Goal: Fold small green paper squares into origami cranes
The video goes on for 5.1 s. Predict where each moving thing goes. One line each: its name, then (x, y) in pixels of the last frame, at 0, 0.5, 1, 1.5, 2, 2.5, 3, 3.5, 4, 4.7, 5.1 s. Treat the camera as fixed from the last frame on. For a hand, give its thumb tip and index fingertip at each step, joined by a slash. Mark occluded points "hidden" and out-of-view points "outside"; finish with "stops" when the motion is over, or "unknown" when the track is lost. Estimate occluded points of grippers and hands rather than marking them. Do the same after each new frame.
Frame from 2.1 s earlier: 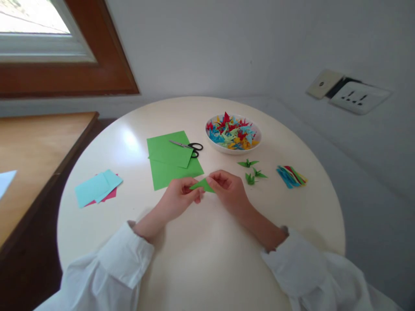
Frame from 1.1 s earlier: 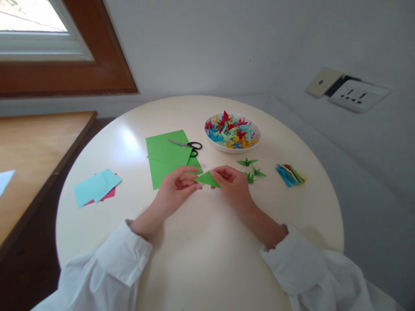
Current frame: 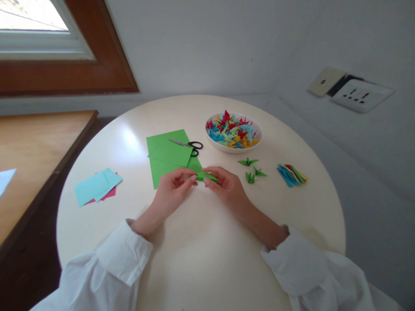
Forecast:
left hand: (199, 177)/(196, 177) (199, 178)/(197, 177) (201, 183)/(199, 182) (201, 183)/(199, 183) (199, 181)/(199, 183) (200, 183)/(200, 185) (200, 183)/(200, 183) (202, 183)/(202, 184) (200, 180)/(199, 181) stops
right hand: (203, 180)/(201, 172) (203, 181)/(201, 173) (204, 177)/(206, 174) (205, 178)/(207, 180) (202, 182)/(203, 177) (204, 180)/(205, 181) (202, 182)/(202, 183) (202, 182)/(204, 184) (207, 178)/(206, 180) stops

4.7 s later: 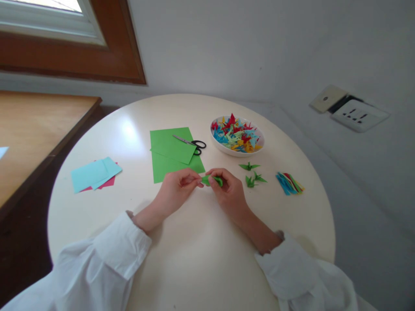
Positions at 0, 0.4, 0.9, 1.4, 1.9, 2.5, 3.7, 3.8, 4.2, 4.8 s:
left hand: (201, 181)/(200, 181) (201, 181)/(199, 179) (200, 181)/(200, 180) (202, 182)/(200, 180) (206, 181)/(204, 180) (205, 181)/(205, 187) (210, 183)/(208, 184) stops

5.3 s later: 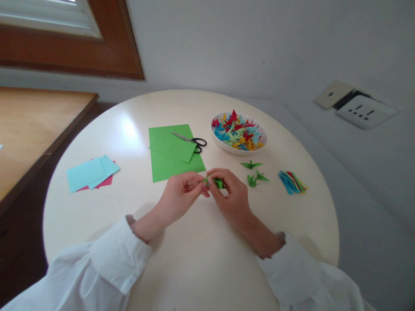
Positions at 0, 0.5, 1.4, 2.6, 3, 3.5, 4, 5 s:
small folded green paper: (215, 182) (215, 182) (213, 183) (207, 178) (205, 177) (200, 178) (196, 179) (195, 183)
left hand: (209, 183)/(209, 187) (211, 184)/(210, 188) (208, 186)/(212, 188) (210, 183)/(200, 191) (205, 180)/(196, 184) (205, 180)/(205, 175) (199, 180)/(202, 180) (197, 182)/(200, 185)
right hand: (211, 180)/(208, 181) (210, 180)/(209, 181) (210, 180)/(208, 182) (207, 182)/(204, 182) (210, 178)/(205, 180) (210, 178)/(202, 176) (211, 181)/(205, 180) (206, 184)/(206, 184)

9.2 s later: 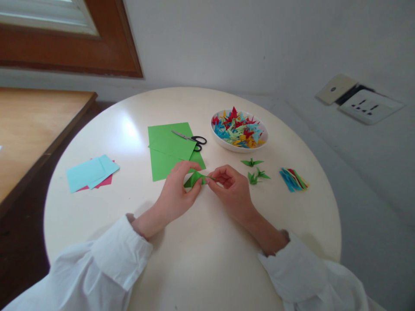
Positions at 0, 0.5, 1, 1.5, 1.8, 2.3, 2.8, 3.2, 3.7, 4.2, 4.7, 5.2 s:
small folded green paper: (196, 179) (202, 176) (205, 175) (205, 175) (204, 175) (204, 175) (203, 172) (202, 171) (199, 171) (200, 172) (205, 179) (204, 178)
left hand: (197, 179)/(201, 173) (199, 178)/(199, 175) (202, 182)/(201, 175) (207, 180)/(199, 173) (207, 179)/(198, 172) (209, 181)/(200, 170) (207, 179)/(198, 168) (207, 177)/(198, 167) (203, 170)/(193, 168) (201, 172)/(192, 169) (203, 180)/(201, 177) (207, 181)/(201, 176)
right hand: (205, 179)/(212, 179) (208, 180)/(211, 178) (209, 177)/(207, 174) (210, 178)/(209, 177) (209, 178)/(206, 176) (210, 177)/(204, 180) (209, 177)/(202, 177) (208, 177)/(198, 176) (208, 180)/(193, 179) (214, 182)/(203, 185) (209, 181)/(216, 179) (208, 179)/(210, 183)

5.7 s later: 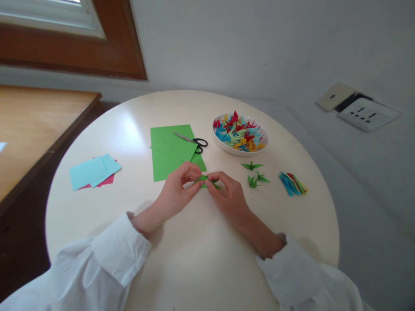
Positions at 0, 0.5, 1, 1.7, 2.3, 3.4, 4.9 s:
left hand: (208, 182)/(200, 176) (208, 181)/(203, 174) (207, 180)/(204, 179) (206, 177)/(205, 175) (208, 185)/(210, 180) (209, 179)/(206, 176) (208, 186)/(210, 172)
right hand: (208, 182)/(206, 183) (208, 182)/(207, 183) (206, 184)/(207, 184) (206, 180)/(213, 178) (207, 177)/(214, 175) (206, 179)/(210, 167) (207, 178)/(210, 187)

